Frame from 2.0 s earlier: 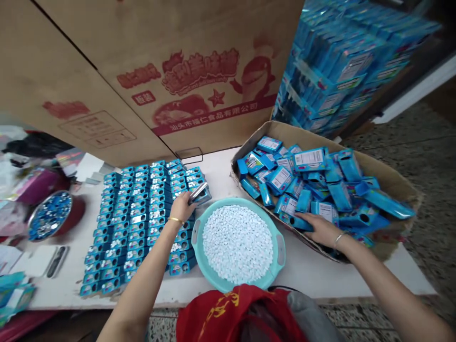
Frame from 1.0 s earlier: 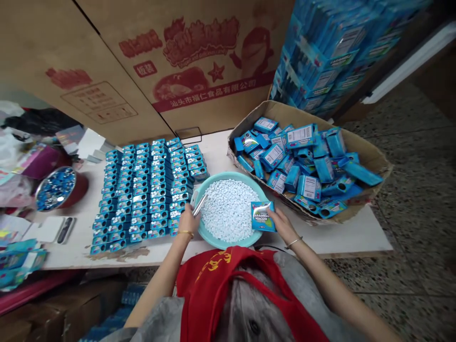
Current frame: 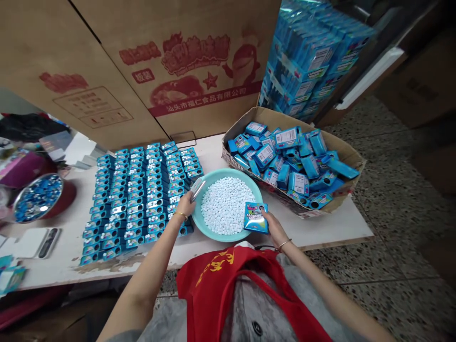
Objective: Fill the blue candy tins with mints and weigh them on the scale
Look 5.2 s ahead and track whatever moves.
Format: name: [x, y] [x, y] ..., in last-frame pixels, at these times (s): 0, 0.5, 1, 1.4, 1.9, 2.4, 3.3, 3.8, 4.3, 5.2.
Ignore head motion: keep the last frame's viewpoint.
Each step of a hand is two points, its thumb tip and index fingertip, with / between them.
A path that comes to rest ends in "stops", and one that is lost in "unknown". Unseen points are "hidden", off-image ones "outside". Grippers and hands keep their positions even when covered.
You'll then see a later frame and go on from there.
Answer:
narrow metal scoop: [198, 189] [211, 189] [221, 194] [231, 199] [233, 195] [214, 195] [232, 195] [240, 188] [238, 191] [235, 195]
blue candy tin: [256, 218] [263, 217] [264, 201] [260, 192] [241, 196] [248, 193] [248, 191] [245, 196] [251, 189] [243, 195]
left hand: [195, 202]/[195, 198] [207, 199]/[212, 195] [223, 212]/[230, 203] [221, 206]/[225, 198] [224, 201]/[232, 193] [206, 196]/[210, 197] [223, 199]/[225, 196] [233, 192]/[232, 196] [220, 201]/[225, 199] [222, 199]/[227, 199]
right hand: [262, 210]/[257, 211] [268, 209]/[262, 211] [269, 201]/[268, 194] [262, 201]/[264, 190] [249, 204]/[244, 192] [254, 201]/[251, 189] [255, 199]/[252, 188] [249, 202]/[244, 191] [255, 197]/[255, 187] [250, 203]/[245, 190]

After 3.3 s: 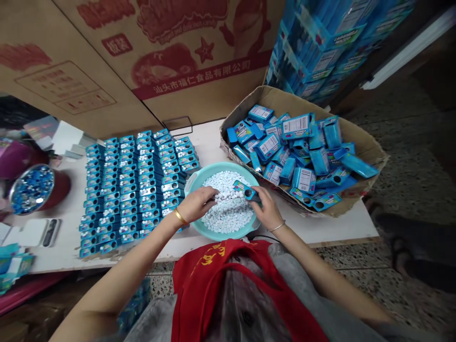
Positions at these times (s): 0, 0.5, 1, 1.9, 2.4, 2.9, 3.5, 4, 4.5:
narrow metal scoop: [227, 197] [235, 193] [233, 195] [231, 198] [230, 187] [228, 193] [226, 199] [233, 194] [219, 191]
blue candy tin: [246, 191] [241, 197] [249, 189] [240, 196] [241, 196] [249, 189] [241, 191] [239, 200] [220, 199]
left hand: [217, 202]/[219, 197] [227, 197]/[226, 200] [216, 197]/[221, 195] [216, 202]/[222, 201] [216, 193]/[220, 194] [222, 208]/[230, 204] [215, 206]/[220, 201] [223, 203]/[224, 204] [215, 204]/[213, 197]
right hand: [253, 201]/[250, 188] [246, 204]/[241, 192] [252, 198]/[254, 187] [247, 204]/[242, 191] [248, 205]/[244, 192] [252, 198]/[254, 187] [249, 201]/[245, 189] [242, 206]/[237, 194] [239, 204]/[246, 187]

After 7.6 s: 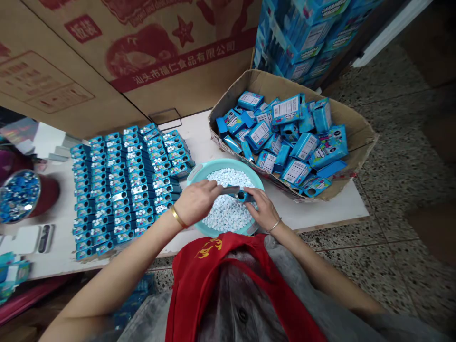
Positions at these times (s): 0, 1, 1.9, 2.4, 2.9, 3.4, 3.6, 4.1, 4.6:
narrow metal scoop: [229, 190] [226, 197] [228, 203] [229, 205] [219, 197] [209, 189] [218, 192] [234, 206] [230, 192]
blue candy tin: [242, 196] [239, 191] [250, 185] [251, 185] [239, 195] [241, 186] [243, 185] [246, 183] [233, 190]
left hand: [215, 195]/[219, 192] [216, 203]/[222, 197] [219, 201]/[226, 197] [223, 212]/[226, 204] [225, 199]/[229, 194] [200, 195]/[205, 191] [210, 201]/[216, 198] [226, 213]/[231, 205] [218, 197]/[223, 193]
right hand: [246, 202]/[242, 190] [250, 200]/[246, 189] [254, 195]/[256, 183] [256, 195]/[258, 183] [241, 201]/[236, 190] [247, 195]/[246, 183] [248, 194]/[248, 183] [251, 193]/[253, 181] [241, 198]/[237, 187]

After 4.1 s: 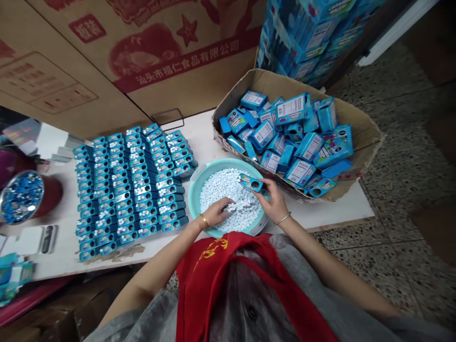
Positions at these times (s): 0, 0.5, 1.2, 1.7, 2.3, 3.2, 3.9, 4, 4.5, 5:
narrow metal scoop: [238, 206] [235, 193] [212, 180] [229, 199] [231, 184] [160, 117] [207, 180] [218, 179] [234, 198] [236, 197]
blue candy tin: [252, 183] [238, 191] [240, 194] [251, 188] [234, 189] [164, 124] [170, 129] stops
blue candy tin: hidden hidden hidden hidden hidden [282, 182] [290, 174] [293, 175] [280, 236] [285, 240]
left hand: [231, 213]/[235, 206] [223, 198]/[228, 194] [210, 192]/[210, 187] [221, 209]/[223, 201] [222, 195]/[224, 180] [159, 126]/[157, 119] [198, 183]/[203, 179] [209, 187]/[215, 183] [228, 208]/[237, 201] [230, 208]/[235, 199]
right hand: [256, 194]/[258, 181] [246, 199]/[242, 187] [247, 202]/[245, 190] [254, 197]/[256, 185] [240, 196]/[237, 182] [279, 185]/[274, 180] [284, 175]/[283, 173] [295, 167]/[293, 164] [274, 211]/[261, 209] [300, 245]/[280, 225]

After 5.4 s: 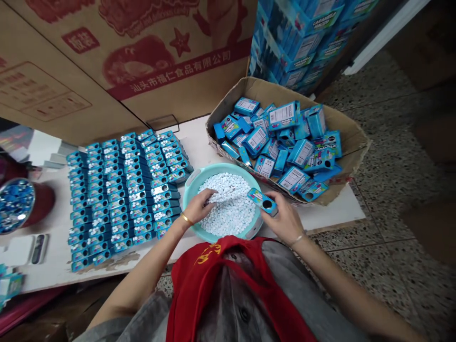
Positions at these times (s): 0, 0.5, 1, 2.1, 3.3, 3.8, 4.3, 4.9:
narrow metal scoop: [224, 197] [227, 199] [225, 195] [229, 199] [228, 210] [235, 196] [226, 201] [226, 201]
blue candy tin: [262, 201] [235, 198] [237, 197] [237, 196] [245, 192] [236, 196] [242, 190] [240, 193]
left hand: [216, 204]/[218, 195] [217, 206]/[222, 201] [212, 199]/[217, 198] [216, 206]/[223, 201] [220, 216]/[225, 208] [225, 204]/[226, 205] [220, 208]/[225, 206] [217, 210]/[220, 203]
right hand: [260, 209]/[262, 195] [242, 206]/[235, 193] [243, 205]/[237, 192] [244, 204]/[238, 191] [247, 200]/[246, 188] [241, 204]/[236, 192] [244, 198]/[244, 186] [244, 201]/[240, 189]

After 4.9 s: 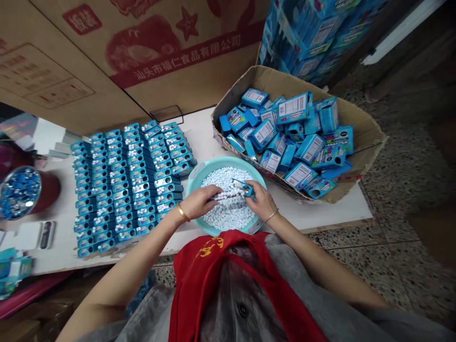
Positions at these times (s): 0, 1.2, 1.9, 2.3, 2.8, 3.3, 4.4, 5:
narrow metal scoop: [229, 195] [223, 204] [223, 193] [164, 168] [176, 165] [180, 167] hidden [223, 195]
blue candy tin: [244, 187] [244, 189] [223, 199] [167, 166] [176, 164] [179, 165] [176, 182] [176, 182]
blue candy tin: hidden hidden [248, 150] [248, 150] [252, 148] [268, 184] [271, 200] [254, 186]
left hand: [220, 203]/[223, 197] [220, 209]/[223, 204] [211, 204]/[215, 188] [169, 180]/[161, 182] [178, 174]/[173, 173] [181, 177]/[178, 168] [228, 209]/[233, 202] [210, 202]/[217, 192]
right hand: [247, 196]/[244, 183] [246, 195]/[245, 184] [223, 204]/[219, 191] [248, 149]/[250, 145] [252, 155]/[253, 145] [274, 178]/[258, 173] [276, 197]/[273, 186] [256, 195]/[261, 185]

